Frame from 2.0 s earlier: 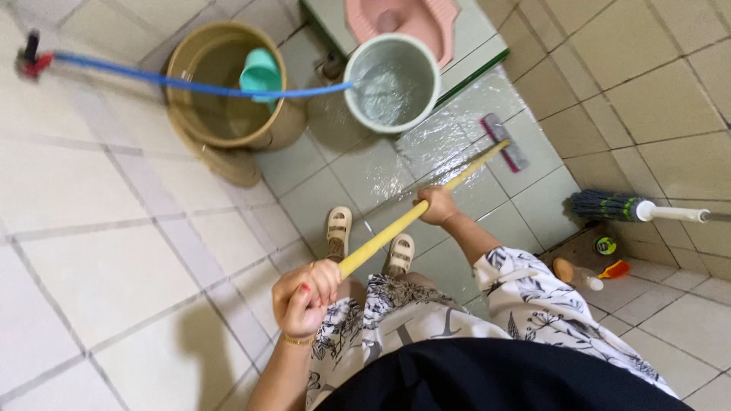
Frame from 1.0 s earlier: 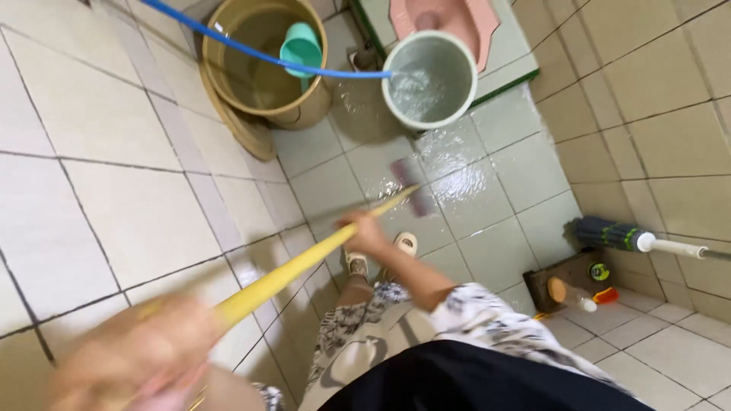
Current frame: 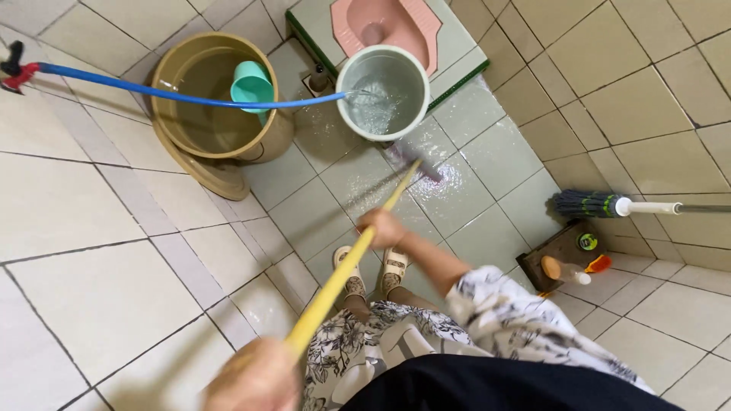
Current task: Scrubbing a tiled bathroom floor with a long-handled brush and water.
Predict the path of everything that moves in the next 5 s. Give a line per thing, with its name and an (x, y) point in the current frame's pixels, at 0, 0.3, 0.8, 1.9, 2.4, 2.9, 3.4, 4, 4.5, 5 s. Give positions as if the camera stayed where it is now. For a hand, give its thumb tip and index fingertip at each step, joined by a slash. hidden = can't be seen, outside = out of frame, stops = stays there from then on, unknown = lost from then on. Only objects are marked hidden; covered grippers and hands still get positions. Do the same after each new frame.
floor brush with long yellow handle: (363, 242) (386, 227) (396, 213) (351, 260) (353, 260) (389, 211) (366, 246) (334, 274) (395, 218) (397, 226)
left hand: (184, 289)/(162, 309) (303, 321)/(309, 338) (311, 316)/(315, 334) outside outside (346, 301)/(348, 311) outside outside (310, 334)/(302, 346) (313, 342)/(318, 359)
right hand: (360, 228)/(367, 233) (380, 221)/(387, 226) (393, 205)/(396, 209) (349, 246)/(361, 249) (354, 242)/(366, 244) (386, 199)/(396, 197) (360, 227)/(371, 235) (333, 259)/(346, 265) (388, 211)/(396, 214) (388, 212)/(398, 219)

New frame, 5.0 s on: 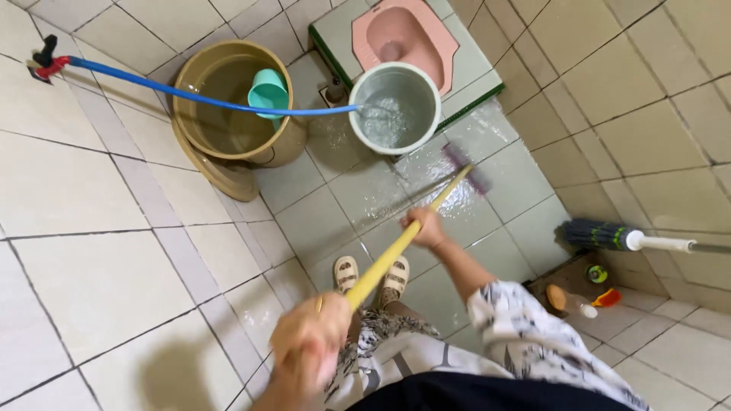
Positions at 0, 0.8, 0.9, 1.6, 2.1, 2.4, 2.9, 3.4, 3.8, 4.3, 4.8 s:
floor brush with long yellow handle: (409, 233) (441, 210) (410, 217) (408, 225) (418, 203) (345, 250) (416, 211) (400, 240) (400, 230) (425, 223) (340, 297)
left hand: (319, 340)/(321, 357) (373, 288)/(369, 303) (319, 319)/(312, 331) (333, 309)/(338, 325) (339, 297)/(346, 314) (215, 407)/outside (328, 310)/(333, 327) (323, 358)/(319, 378) (323, 342)/(328, 364) (365, 337)/(359, 356) outside
right hand: (399, 218)/(408, 226) (435, 202)/(440, 204) (404, 214)/(409, 217) (401, 215)/(411, 222) (414, 198)/(423, 202) (341, 236)/(353, 241) (407, 202)/(416, 205) (386, 228)/(397, 236) (399, 219)/(401, 217) (413, 217)/(417, 216) (333, 275)/(350, 278)

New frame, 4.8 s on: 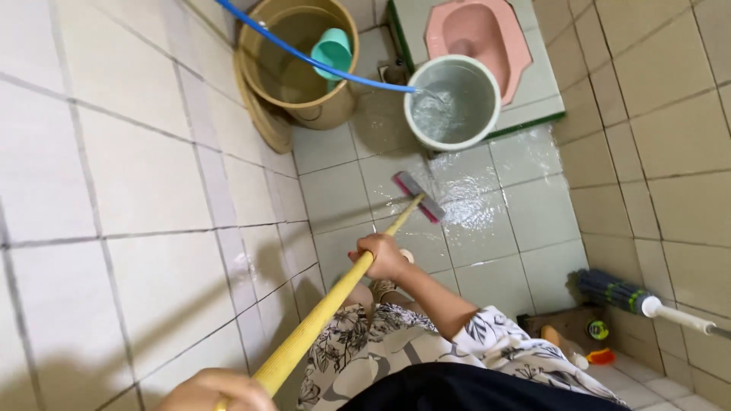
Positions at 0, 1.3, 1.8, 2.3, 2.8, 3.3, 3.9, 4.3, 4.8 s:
floor brush with long yellow handle: (361, 265) (534, 296) (616, 303) (668, 320) (679, 334) (660, 314) (619, 307) (502, 278) (613, 304)
left hand: (261, 408)/outside (519, 271)/(508, 275) (571, 272)/(558, 283) (610, 289)/(610, 304) (630, 298)/(622, 312) (639, 294)/(620, 305) (581, 281)/(576, 291) (489, 249)/(475, 260) (581, 277)/(573, 287)
right hand: (352, 249)/(367, 256) outside outside outside outside outside outside (690, 375)/(687, 389) outside

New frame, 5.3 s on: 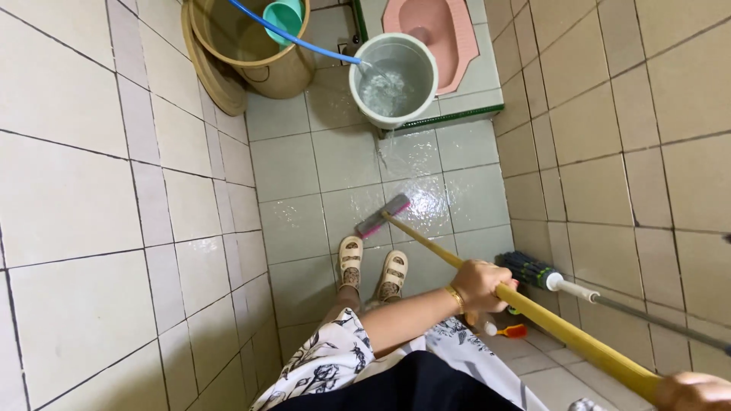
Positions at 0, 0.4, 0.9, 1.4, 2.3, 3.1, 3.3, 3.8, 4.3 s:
floor brush with long yellow handle: (507, 293) (431, 236) (423, 232) (416, 223) (418, 234) (387, 216) (362, 219) (298, 214) (248, 222)
left hand: (509, 278)/(496, 290) (436, 225)/(432, 233) (435, 218)/(424, 228) (424, 209)/(416, 219) (422, 216)/(410, 229) (396, 201)/(393, 213) (371, 201)/(366, 209) (314, 192)/(307, 205) (263, 206)/(261, 216)

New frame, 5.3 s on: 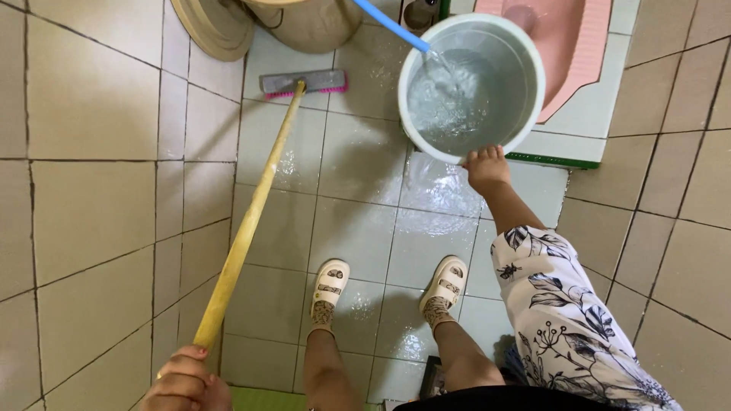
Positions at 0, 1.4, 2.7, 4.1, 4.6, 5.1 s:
floor brush with long yellow handle: (243, 237) (260, 227) (307, 341) outside outside outside
pale gray-green plastic bucket: (471, 89) (488, 88) (496, 125) stops
left hand: (207, 374)/(190, 400) (209, 362)/(203, 391) (335, 304)/(330, 316) outside outside (494, 387)/(478, 392)
right hand: (469, 164)/(478, 154) (465, 162)/(476, 164) outside outside outside outside

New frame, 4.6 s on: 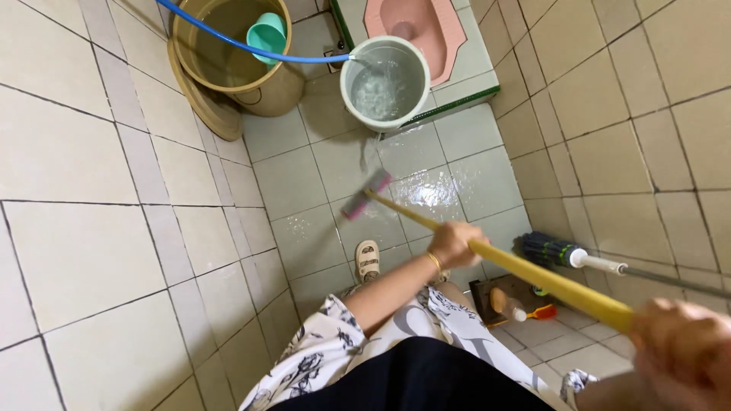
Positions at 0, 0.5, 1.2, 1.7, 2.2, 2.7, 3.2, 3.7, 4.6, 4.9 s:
floor brush with long yellow handle: (481, 248) (507, 228) (589, 250) (552, 240) (511, 227) (486, 224) (493, 224) (544, 234) (519, 217) (508, 227)
left hand: (487, 234)/(476, 244) (487, 216)/(482, 228) (548, 228)/(548, 239) (510, 227)/(509, 237) (486, 216)/(481, 221) (462, 214)/(462, 213) (467, 211)/(470, 218) (518, 218)/(507, 232) (498, 203)/(491, 218) (492, 209)/(483, 226)
right hand: (709, 343)/(678, 364) (717, 303)/(723, 321) outside outside (716, 273)/(713, 293) (660, 283)/(655, 297) (677, 279)/(674, 301) outside outside (679, 302)/(716, 311)

